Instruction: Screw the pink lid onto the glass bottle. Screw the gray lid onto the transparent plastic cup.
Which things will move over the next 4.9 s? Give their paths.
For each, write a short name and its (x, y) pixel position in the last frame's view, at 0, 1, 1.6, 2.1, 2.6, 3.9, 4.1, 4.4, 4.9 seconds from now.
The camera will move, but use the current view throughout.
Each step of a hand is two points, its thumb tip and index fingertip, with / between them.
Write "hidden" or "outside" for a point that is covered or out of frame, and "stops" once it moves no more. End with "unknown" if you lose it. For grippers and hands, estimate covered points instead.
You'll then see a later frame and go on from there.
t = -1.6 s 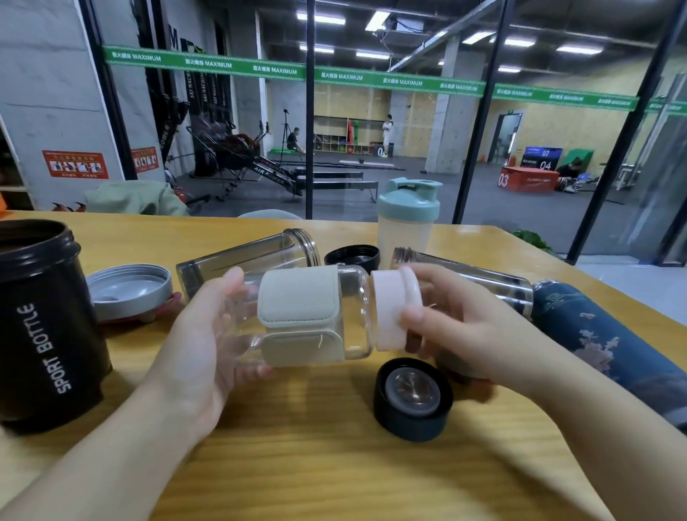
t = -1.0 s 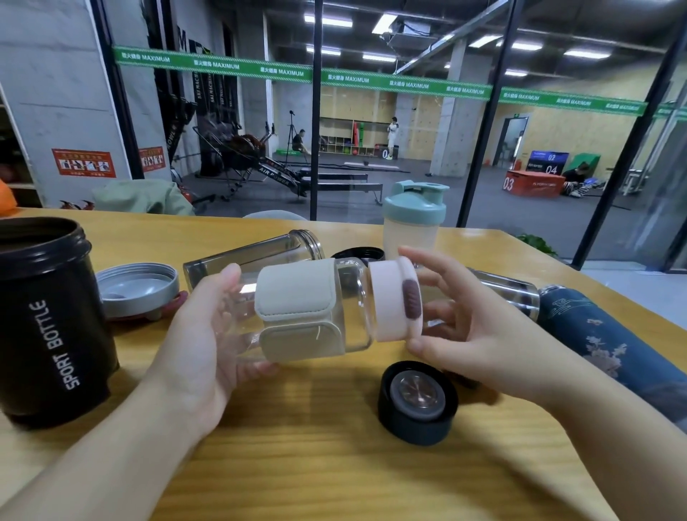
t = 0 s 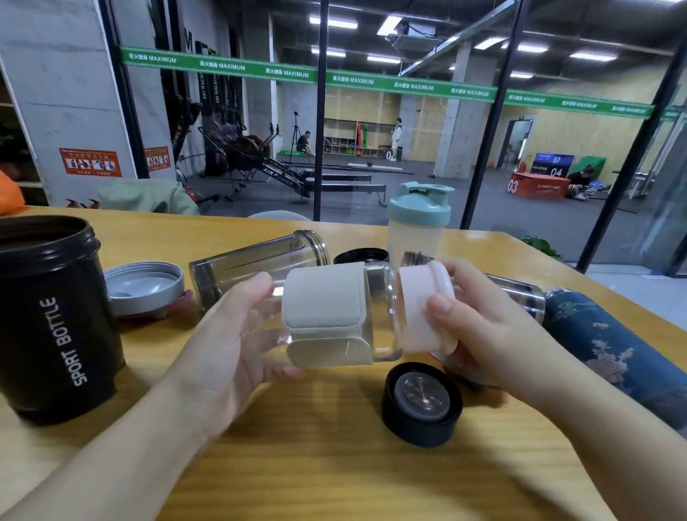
glass bottle with beige sleeve: (325, 315) (369, 295) (437, 230) (494, 208) (472, 244) (470, 251) stops
pink lid: (426, 308) (456, 241) (534, 194) (539, 169) (489, 201) (485, 208) stops
transparent plastic shaker cup: (499, 294) (499, 294) (499, 294) (499, 294) (499, 294) (499, 294) (499, 294) (486, 272) (490, 269)
black thermos lid with steel insert: (422, 403) (422, 403) (422, 403) (422, 403) (422, 403) (422, 403) (422, 403) (423, 402) (369, 346)
left hand: (280, 283)/(310, 280) (290, 277)/(340, 287) (338, 282)/(326, 256) (347, 308)/(360, 296) (353, 304)/(362, 290) (356, 306)/(365, 304) (394, 321)/(382, 312) (446, 442)/(432, 333) (394, 352)/(374, 288)
right hand: (438, 307)/(411, 278) (407, 300)/(400, 261) (446, 251)/(509, 184) (483, 216)/(544, 169) (458, 241)/(492, 212) (447, 263)/(501, 254) (443, 274)/(487, 242) (446, 285)/(465, 256) (442, 289)/(456, 254)

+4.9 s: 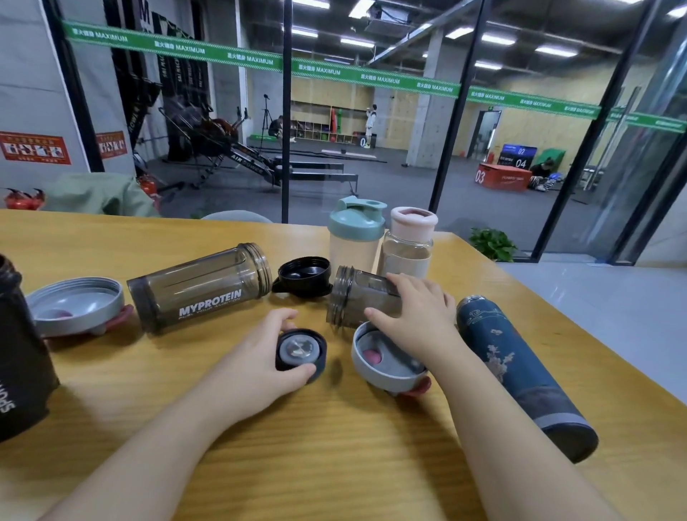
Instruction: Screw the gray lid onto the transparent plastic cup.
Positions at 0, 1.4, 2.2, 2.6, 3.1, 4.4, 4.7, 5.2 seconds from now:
gray lid with pink flip cap: (388, 358) (251, 309) (218, 303) (226, 290) (234, 300) (229, 315) (233, 314) (235, 310)
transparent plastic shaker cup: (379, 300) (370, 275) (298, 306) (298, 316) (303, 319) (307, 325) stops
left hand: (317, 362)/(304, 303) (212, 330)/(220, 311) (213, 314)/(207, 280) (241, 304)/(238, 268) (252, 297)/(237, 267) (270, 346)/(240, 282) (279, 349)/(241, 279) (260, 355)/(247, 271)
right hand: (368, 301)/(385, 267) (363, 313)/(395, 252) (298, 360)/(321, 268) (294, 368)/(312, 270) (303, 373)/(314, 278) (307, 377)/(310, 282) (301, 382)/(304, 282) (298, 381)/(314, 287)

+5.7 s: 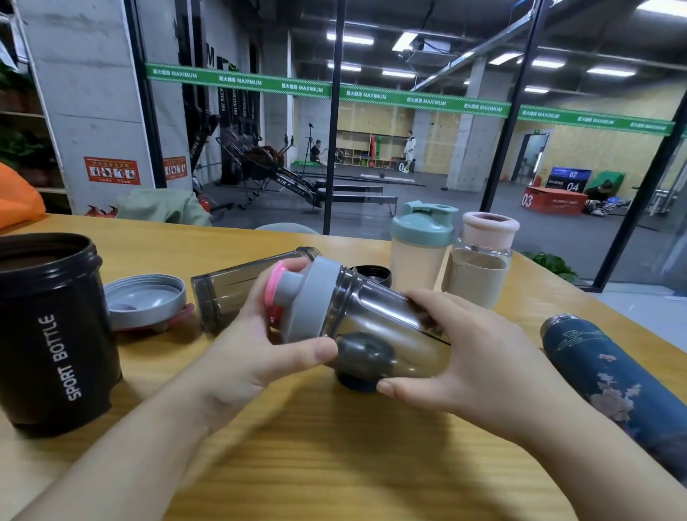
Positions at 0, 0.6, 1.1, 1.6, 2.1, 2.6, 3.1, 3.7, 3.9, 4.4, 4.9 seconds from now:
gray lid with pink flip cap: (307, 304) (266, 287) (275, 300) (269, 306) (272, 305) (271, 305) (279, 309) (280, 318) (276, 314) (272, 307) (288, 303)
transparent plastic shaker cup: (389, 330) (379, 307) (384, 313) (387, 310) (390, 309) (389, 308) (392, 316) (385, 317) (380, 321) (384, 314) (393, 314)
left hand: (342, 368)/(318, 262) (319, 323)/(264, 246) (288, 299)/(268, 255) (293, 305)/(289, 263) (290, 297)/(285, 255) (294, 309)/(292, 261) (299, 323)/(291, 260) (298, 301)/(296, 287) (292, 291)/(288, 284) (295, 270)/(293, 276) (317, 304)/(299, 254)
right hand: (381, 396)/(386, 288) (424, 303)/(437, 259) (425, 295)/(424, 281) (432, 322)/(434, 271) (440, 319)/(438, 271) (433, 315)/(437, 271) (436, 292)/(426, 281) (437, 320)/(418, 281) (412, 302)/(419, 290) (407, 305)/(420, 279) (435, 283)/(422, 305)

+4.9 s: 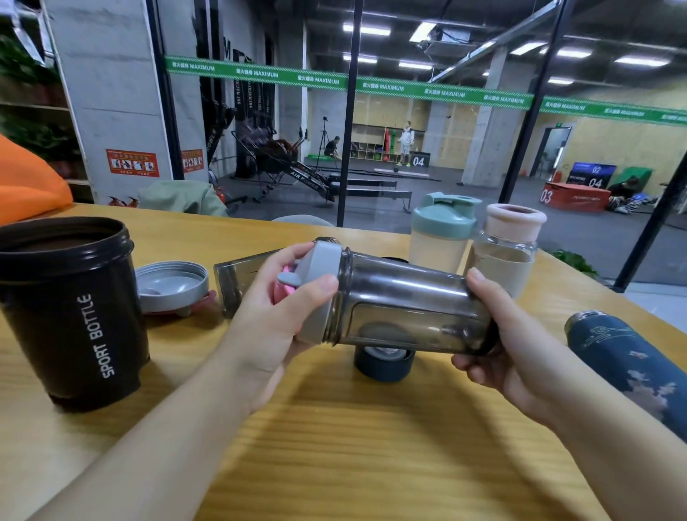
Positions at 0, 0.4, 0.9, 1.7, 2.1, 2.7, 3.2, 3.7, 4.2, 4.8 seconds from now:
gray lid with pink flip cap: (315, 290) (314, 284) (315, 285) (303, 291) (309, 289) (301, 306) (292, 300) (296, 302) (303, 298) (284, 300)
transparent plastic shaker cup: (415, 305) (421, 295) (423, 295) (410, 296) (416, 294) (411, 303) (402, 299) (404, 304) (409, 309) (392, 300)
left hand: (344, 291)/(324, 241) (348, 270)/(319, 236) (342, 284)/(323, 239) (339, 282)/(313, 250) (321, 264)/(289, 239) (324, 294)/(316, 269) (313, 277)/(303, 261) (319, 286)/(304, 266) (337, 308)/(308, 249) (302, 271)/(305, 268)
right hand: (461, 274)/(445, 297) (470, 264)/(462, 280) (468, 261)/(461, 278) (459, 287)/(444, 273) (457, 295)/(447, 268) (457, 322)/(457, 250) (456, 318)/(452, 250) (468, 316)/(442, 278) (479, 275)/(441, 325) (458, 317)/(455, 244)

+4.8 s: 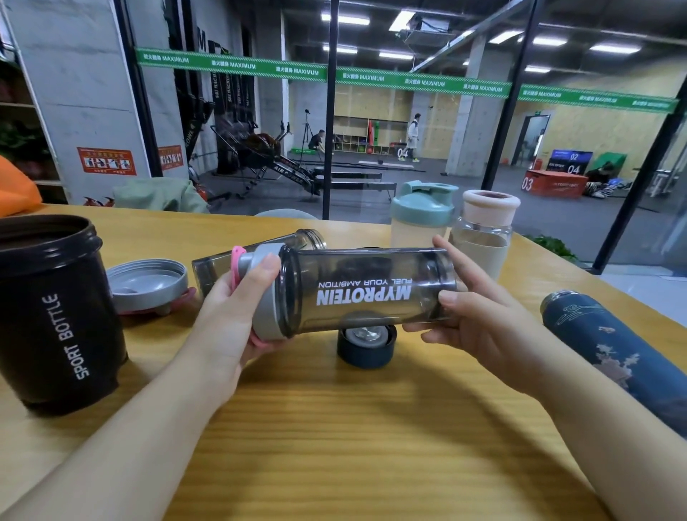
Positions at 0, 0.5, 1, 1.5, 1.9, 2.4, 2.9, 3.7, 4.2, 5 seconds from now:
gray lid with pink flip cap: (263, 292) (264, 293) (269, 288) (259, 289) (268, 286) (257, 286) (265, 286) (266, 294) (273, 280) (273, 273)
transparent plastic shaker cup: (370, 288) (373, 292) (378, 296) (369, 288) (378, 294) (369, 285) (375, 292) (373, 294) (388, 288) (378, 290)
left hand: (278, 262)/(284, 260) (278, 264)/(285, 259) (289, 271)/(280, 249) (270, 258)/(277, 254) (288, 271)/(277, 239) (268, 253)/(276, 248) (284, 264)/(275, 245) (279, 253)/(293, 267) (294, 269)/(286, 243) (295, 263)/(283, 235)
right hand: (433, 301)/(430, 230) (448, 269)/(426, 271) (439, 254)/(413, 273) (426, 310)/(425, 243) (439, 266)/(426, 292) (411, 328)/(432, 226) (425, 275)/(419, 281) (408, 339)/(430, 243) (437, 278)/(428, 271) (403, 317)/(429, 226)

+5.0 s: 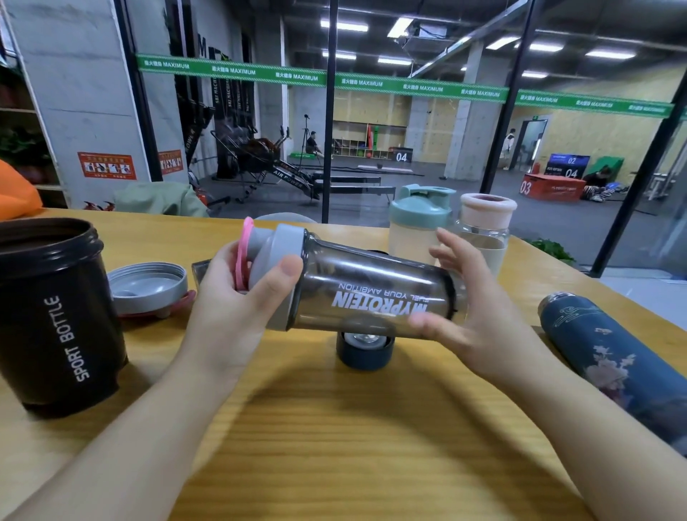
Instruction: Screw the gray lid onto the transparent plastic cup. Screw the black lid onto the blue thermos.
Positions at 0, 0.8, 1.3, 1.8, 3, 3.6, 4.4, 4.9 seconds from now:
gray lid with pink flip cap: (272, 275) (420, 199) (477, 201) (476, 210) stops
transparent plastic shaker cup: (376, 291) (439, 279) (458, 286) (457, 291) (480, 295) stops
black thermos lid with steel insert: (365, 347) (365, 347) (369, 341) (368, 341) (420, 388) (452, 425) (419, 383) (292, 305)
blue floral thermos: (619, 373) (619, 373) (619, 373) (619, 373) (619, 373) (602, 358) (627, 377) (479, 343)
left hand: (293, 264)/(282, 238) (354, 328)/(309, 255) (380, 354)/(347, 282) (385, 351)/(350, 282) (412, 415)/(413, 335) (442, 442)/(426, 341) (419, 378)/(378, 316) (276, 268)/(292, 271)
right hand: (401, 318)/(426, 229) (415, 313)/(453, 243) (425, 303)/(470, 267) (421, 305)/(471, 275) (527, 356)/(522, 334) (609, 424)/(668, 368) outside (641, 371)/(616, 372)

